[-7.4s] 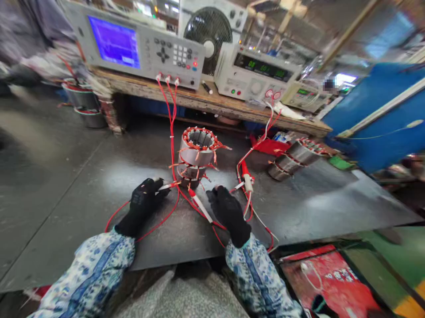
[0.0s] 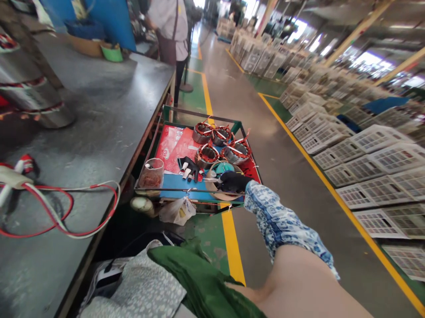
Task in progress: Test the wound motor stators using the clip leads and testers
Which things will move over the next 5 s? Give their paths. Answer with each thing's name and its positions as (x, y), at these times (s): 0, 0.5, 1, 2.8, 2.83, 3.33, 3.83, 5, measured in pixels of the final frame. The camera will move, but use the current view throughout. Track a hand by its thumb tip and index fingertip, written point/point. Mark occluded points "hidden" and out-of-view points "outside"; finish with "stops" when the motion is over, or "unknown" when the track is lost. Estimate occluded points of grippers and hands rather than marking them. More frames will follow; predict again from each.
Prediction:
yellow and green screwdriver: hidden hidden (105, 270) hidden outside outside outside hidden

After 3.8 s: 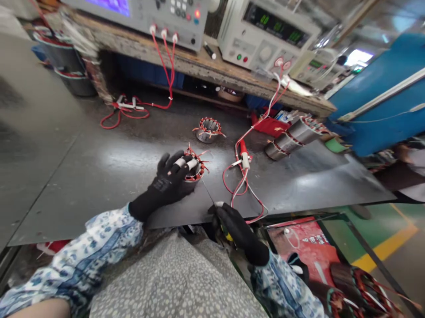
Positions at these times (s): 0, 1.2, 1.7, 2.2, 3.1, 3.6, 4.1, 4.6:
wound motor stator with copper coils: (189, 169) hidden (187, 162) (186, 161) (185, 165) (185, 165) (186, 170) (182, 163)
yellow and green screwdriver: (220, 219) (192, 194) (224, 227) (205, 213) (224, 173) (216, 173) (215, 213) (206, 216)
right hand: (213, 204)/(209, 213) (194, 169)/(200, 176) (214, 213)/(213, 223) (202, 197)/(199, 203) (216, 169)/(221, 174) (217, 182)/(214, 184) (206, 203)/(199, 199) (200, 207)/(191, 204)

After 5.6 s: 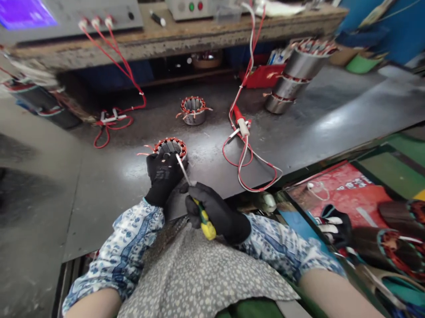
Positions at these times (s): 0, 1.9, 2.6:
wound motor stator with copper coils: (170, 154) (170, 158) (115, 179)
left hand: (184, 159)/(180, 161) (183, 168)/(182, 160) (122, 178)/(128, 176)

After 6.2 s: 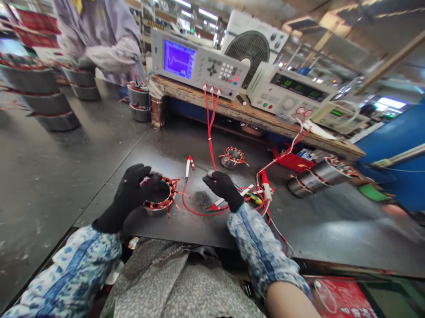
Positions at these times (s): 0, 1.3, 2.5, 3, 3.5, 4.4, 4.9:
wound motor stator with copper coils: hidden (163, 191) (161, 186) (153, 178) (159, 181) stops
red and white clip lead: (189, 166) (185, 189) (186, 184) (187, 184) (189, 176) stops
red and white clip lead: (218, 205) (215, 201) (195, 182) stops
red and white clip lead: (244, 192) (244, 192) (229, 198) (212, 201) (186, 191) stops
right hand: (203, 178)/(207, 182) (207, 200)/(206, 192) (214, 201)/(218, 202) (211, 195)/(207, 192) (178, 194)/(181, 191) (214, 181)/(206, 187) (216, 181)/(204, 189)

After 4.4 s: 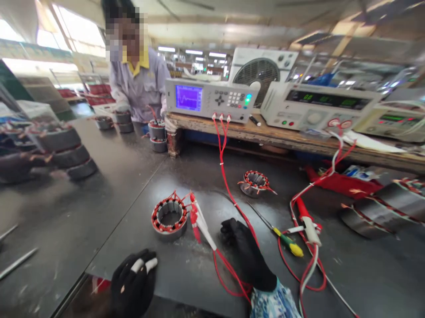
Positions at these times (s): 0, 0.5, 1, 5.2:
red and white high-voltage probe: (307, 223) (307, 223) (307, 223) (345, 221)
right hand: (232, 218)/(223, 224) (234, 219)/(221, 227) (230, 217)/(221, 225) (350, 245)/(358, 241)

